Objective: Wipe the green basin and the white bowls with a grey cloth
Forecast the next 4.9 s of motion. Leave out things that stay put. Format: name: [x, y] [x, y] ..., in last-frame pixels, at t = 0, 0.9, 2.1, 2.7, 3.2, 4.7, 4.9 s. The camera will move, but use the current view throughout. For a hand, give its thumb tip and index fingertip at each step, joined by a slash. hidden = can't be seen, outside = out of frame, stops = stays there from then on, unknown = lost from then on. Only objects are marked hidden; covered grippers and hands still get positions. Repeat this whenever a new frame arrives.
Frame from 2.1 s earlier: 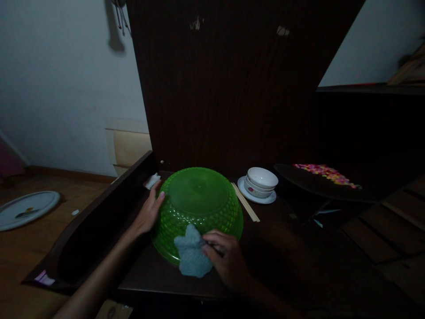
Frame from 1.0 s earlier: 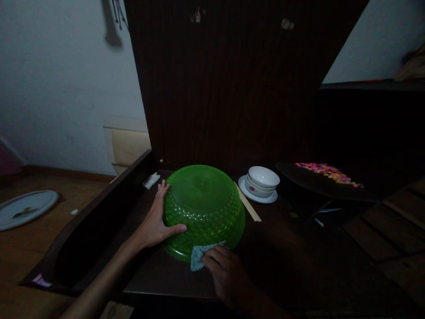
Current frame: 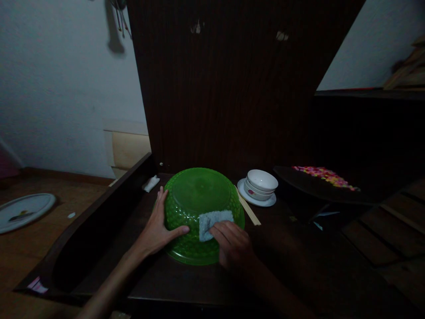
grey cloth: [214, 223] [164, 257] [182, 260] [205, 220] [236, 197] [253, 201] [225, 215]
left hand: [187, 227]/[167, 188] [167, 216]/[164, 183] [178, 219]/[170, 189] [172, 215]/[163, 188] [187, 229]/[166, 194] [192, 236]/[176, 195] [196, 241]/[180, 196]
right hand: [220, 237]/[205, 234] [175, 271]/[162, 270] [191, 272]/[177, 275] [225, 225]/[213, 219] [249, 207]/[240, 198] [262, 215]/[256, 205] [235, 229]/[222, 221]

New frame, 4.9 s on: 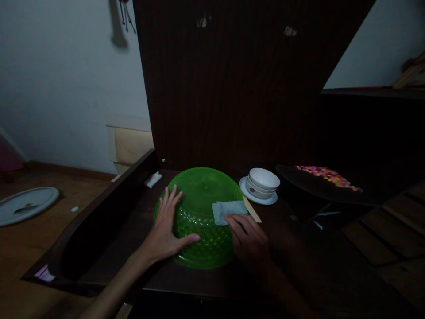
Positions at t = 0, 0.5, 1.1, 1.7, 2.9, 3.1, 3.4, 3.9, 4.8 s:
green plastic basin: [203, 216] [202, 212] [199, 212] hidden hidden [199, 212] hidden hidden [197, 209]
grey cloth: [228, 212] [199, 251] [223, 220] [217, 229] [231, 200] [221, 221] [213, 247] [253, 193] [233, 230]
left hand: [198, 235]/[183, 192] [193, 228]/[182, 188] [178, 219]/[171, 181] unknown
right hand: [237, 225]/[225, 217] [199, 265]/[195, 267] [239, 221]/[231, 216] [222, 248]/[211, 240] [244, 215]/[232, 208] [230, 234]/[214, 231] [219, 259]/[210, 261] [263, 197]/[261, 195] [242, 234]/[233, 240]

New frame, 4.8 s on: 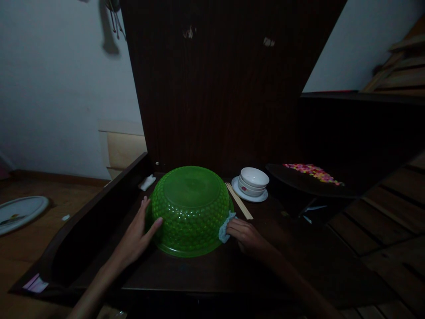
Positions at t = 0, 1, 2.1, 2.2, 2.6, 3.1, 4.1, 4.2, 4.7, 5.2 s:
green plastic basin: [191, 210] [185, 202] [187, 199] [188, 197] [188, 172] [189, 181] [189, 205] [189, 206] [186, 205] [187, 202]
grey cloth: [226, 228] [228, 209] [239, 213] [241, 211] [246, 197] [254, 193] [250, 201] [249, 201] [243, 198] [249, 198]
left hand: [159, 219]/[150, 197] [138, 227]/[142, 212] [135, 219]/[140, 209] [132, 217]/[137, 208] [120, 202]/[124, 201] [121, 183]/[124, 186] [148, 173]/[149, 178] [148, 176]/[149, 180] stops
right hand: [234, 232]/[226, 238] [240, 215]/[233, 217] [235, 195]/[228, 187] [238, 193]/[230, 186] [247, 180]/[243, 181] [254, 168]/[252, 176] [239, 189]/[236, 181] [237, 189]/[234, 182] [233, 188]/[229, 182] [242, 179]/[242, 183]

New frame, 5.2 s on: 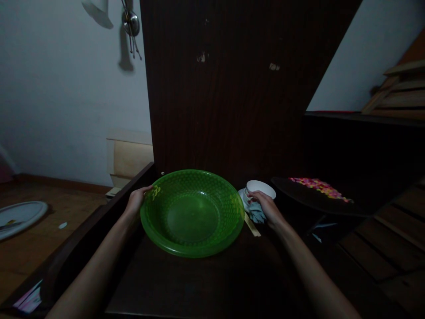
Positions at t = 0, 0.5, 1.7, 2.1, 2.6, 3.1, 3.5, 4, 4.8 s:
green plastic basin: [193, 214] [196, 214] [195, 213] [195, 213] [194, 211] [198, 210] [200, 209] [203, 209] [204, 212]
grey cloth: [256, 213] [256, 227] [239, 246] [237, 253] [276, 235] [287, 218] [284, 216] [286, 215] [270, 205]
white bowl: [262, 190] [262, 190] [262, 190] [262, 190] [262, 190] [260, 191] [260, 192] [260, 192] [242, 180]
left hand: [155, 189]/[157, 189] [168, 184]/[166, 181] [227, 228]/[216, 237] [239, 244]/[235, 241] [230, 241]/[227, 226] [227, 252]/[234, 244] [230, 254]/[236, 244] [238, 256]/[240, 246] [207, 183]/[208, 188]
right hand: [249, 193]/[249, 197] [250, 199]/[252, 211] [245, 233]/[240, 233] [246, 241]/[243, 239] [275, 207]/[272, 216] [273, 191]/[276, 198] [267, 195]/[270, 195] [268, 196]/[269, 194] [255, 178]/[256, 187]

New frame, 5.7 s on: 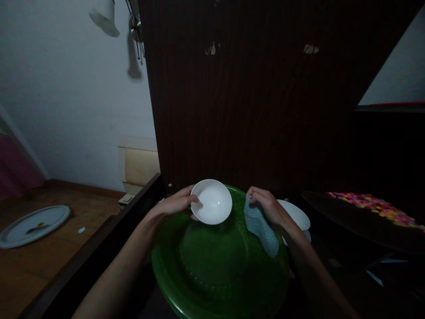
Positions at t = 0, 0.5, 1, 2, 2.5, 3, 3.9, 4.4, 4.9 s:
grey cloth: [260, 227] [237, 218] [241, 195] [223, 200] [216, 215] [223, 213] [219, 213] [248, 217] [229, 207]
white bowl: [211, 202] [211, 203] [212, 196] [227, 212] [224, 216] [224, 214] [221, 212] [215, 204] [228, 217]
left hand: [200, 201]/[205, 191] [202, 201]/[206, 193] [202, 202]/[205, 197] [216, 221]/[222, 213] [207, 220]/[212, 212] [210, 216]/[214, 211] [207, 214]/[211, 210] [207, 204]/[210, 201] [222, 215]/[226, 212]
right hand: [249, 196]/[250, 204] [234, 204]/[238, 202] [242, 187]/[239, 190] [214, 222]/[205, 212] [205, 245]/[206, 235] [211, 245]/[213, 218] [222, 238]/[212, 235] [255, 192]/[253, 203] [220, 213]/[214, 206]

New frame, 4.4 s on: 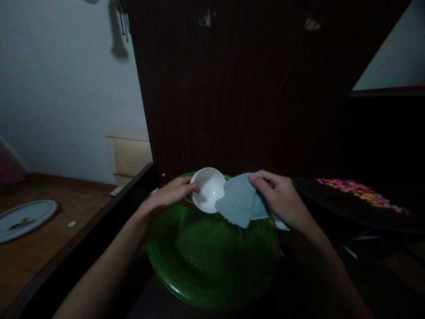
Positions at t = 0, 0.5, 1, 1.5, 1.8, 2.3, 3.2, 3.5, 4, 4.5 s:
grey cloth: [242, 200] [224, 192] [223, 199] [219, 215] [221, 207] [227, 201] [218, 201] [225, 204] [223, 201] [223, 199]
white bowl: [209, 190] [222, 201] [224, 206] [225, 206] [224, 199] [217, 191] [221, 206] [218, 202] [215, 200] [214, 198]
left hand: [201, 190]/[204, 187] [217, 200]/[220, 198] [215, 207]/[223, 197] [212, 202]/[218, 199] [216, 193]/[219, 193] [212, 191]/[215, 192] [217, 195]/[220, 199] [214, 195]/[218, 196] [212, 191]/[215, 196] [209, 191]/[213, 197]
right hand: [250, 176]/[247, 188] [214, 199]/[209, 192] [223, 204]/[217, 201] [212, 209]/[209, 215] [221, 193]/[217, 197] [236, 177]/[230, 181] [226, 192]/[224, 185] [237, 191]/[231, 182] [241, 191]/[230, 184] [236, 181]/[230, 175]

